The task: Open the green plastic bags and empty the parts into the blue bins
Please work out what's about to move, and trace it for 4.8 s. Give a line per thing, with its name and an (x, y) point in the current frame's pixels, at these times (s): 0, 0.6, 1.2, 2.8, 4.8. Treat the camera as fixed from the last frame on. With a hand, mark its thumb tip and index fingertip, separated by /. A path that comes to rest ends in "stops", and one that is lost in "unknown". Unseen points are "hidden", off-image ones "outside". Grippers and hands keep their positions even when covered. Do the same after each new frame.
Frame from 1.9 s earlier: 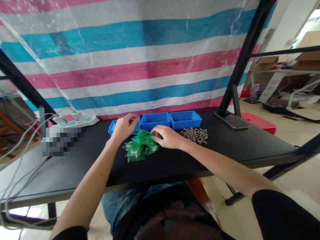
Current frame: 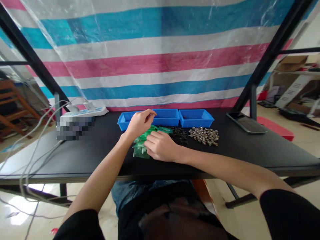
small green plastic bag of parts: hidden (163, 121) (170, 116) (167, 119) hidden
green plastic bag of white and metal parts: (141, 151) (141, 151) (148, 155) (152, 156) (152, 156)
left hand: (153, 115)/(156, 115) (164, 124)/(161, 126) (152, 158)/(158, 146) unknown
right hand: (147, 146)/(149, 148) (166, 118)/(169, 118) (171, 118)/(173, 121) (169, 119)/(170, 124) unknown

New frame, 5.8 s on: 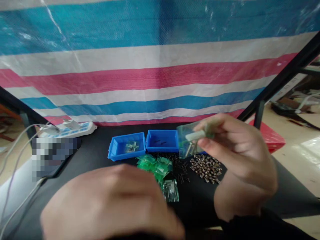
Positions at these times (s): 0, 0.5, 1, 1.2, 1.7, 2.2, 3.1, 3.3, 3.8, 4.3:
small green plastic bag of parts: (193, 139) (170, 127) (169, 120) (166, 116) (173, 116) (159, 151) (160, 163) (160, 163) (160, 158) (163, 157)
left hand: (132, 238)/(142, 192) (159, 128)/(164, 127) (165, 120)/(163, 109) (162, 117)/(160, 105) (167, 117)/(164, 118) (156, 152)/(152, 154) (155, 161)/(150, 168) (155, 160)/(155, 160) (150, 166)/(158, 164) (157, 161)/(157, 158)
right hand: (199, 140)/(201, 138) (172, 128)/(171, 125) (177, 123)/(169, 124) (175, 122)/(165, 121) (176, 117)/(176, 115) (162, 151)/(164, 150) (165, 160)/(167, 163) (168, 157)/(168, 158) (164, 163)/(163, 160) (166, 161)/(166, 161)

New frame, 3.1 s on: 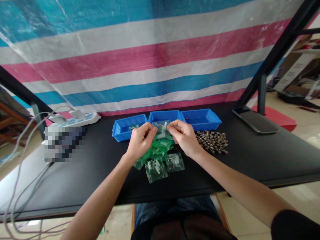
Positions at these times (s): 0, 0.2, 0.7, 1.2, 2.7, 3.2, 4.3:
small green plastic bag of parts: (162, 130) (162, 131) (162, 127) (164, 126) (159, 138) (160, 138) (168, 139)
left hand: (156, 128)/(152, 137) (156, 128)/(157, 130) (153, 136)/(160, 133) (159, 130)/(159, 128) (156, 139)/(156, 138) (160, 139)/(158, 141) (169, 140)/(166, 145)
right hand: (166, 126)/(169, 131) (169, 122)/(169, 127) (165, 129)/(164, 129) (168, 127)/(167, 129) (170, 133)/(162, 137) (170, 133)/(162, 138) (174, 133)/(169, 139)

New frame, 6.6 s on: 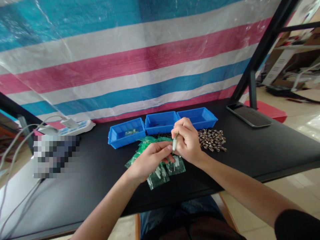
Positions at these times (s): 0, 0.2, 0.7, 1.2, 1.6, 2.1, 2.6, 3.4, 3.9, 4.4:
small green plastic bag of parts: (174, 143) (174, 143) (175, 145) (164, 134) (162, 130) (161, 131) (160, 129) (162, 129) stops
left hand: (178, 146)/(181, 153) (178, 146)/(180, 152) (178, 148)/(172, 153) (159, 139)/(158, 141) (161, 136)/(159, 135) (157, 135)/(161, 134) (156, 134)/(156, 133) (160, 136)/(156, 133) (157, 136)/(152, 127) (157, 135)/(152, 125)
right hand: (180, 133)/(174, 140) (178, 133)/(172, 140) (177, 133)/(174, 143) (170, 128)/(164, 128) (168, 130)/(164, 129) (166, 133)/(165, 134) (168, 131)/(166, 133) (166, 131)/(169, 127) (168, 129)/(168, 120) (168, 132)/(167, 121)

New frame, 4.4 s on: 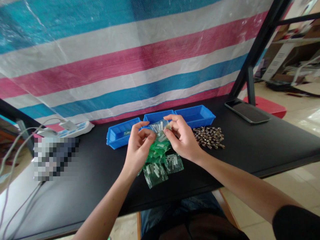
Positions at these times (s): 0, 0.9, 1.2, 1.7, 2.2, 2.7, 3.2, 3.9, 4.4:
small green plastic bag of parts: (159, 129) (159, 130) (159, 130) (159, 130) (160, 128) (158, 132) (165, 139) (171, 139) (169, 141)
left hand: (154, 134)/(149, 124) (157, 136)/(152, 128) (156, 134)/(153, 129) (154, 133)/(153, 131) (157, 134)/(156, 141) (152, 132)/(152, 138) (161, 140)/(159, 142) (164, 144)/(165, 142) (166, 142)/(164, 148)
right hand: (165, 131)/(164, 120) (166, 130)/(165, 118) (166, 131)/(164, 119) (163, 127)/(164, 133) (159, 131)/(162, 133) (158, 136)/(161, 138) (165, 142)/(166, 144) (172, 143)/(173, 147) (172, 140)/(175, 144)

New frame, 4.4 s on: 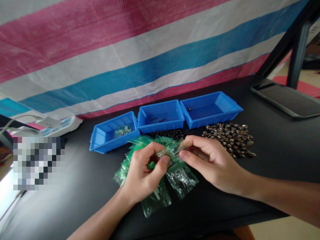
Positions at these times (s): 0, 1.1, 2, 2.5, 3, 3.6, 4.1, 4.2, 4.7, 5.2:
small green plastic bag of parts: (173, 153) (177, 150) (178, 152) (180, 150) (181, 153) (180, 155) (178, 158) (181, 160) (120, 121) (119, 134)
left hand: (169, 155)/(166, 162) (168, 153)/(165, 162) (168, 154)/(169, 155) (167, 155)/(166, 142) (173, 164)/(177, 142) (175, 167)/(176, 144) (172, 164)/(173, 150) (172, 161)/(172, 159) (107, 118)/(108, 121) (98, 110)/(101, 110)
right hand: (179, 153)/(182, 159) (179, 156)/(175, 151) (178, 160)/(175, 154) (180, 156)/(181, 157) (180, 157)/(179, 162) (180, 159)/(179, 163) (179, 165)/(178, 168) (178, 169)/(180, 173) (179, 163)/(174, 162) (179, 163)/(175, 165)

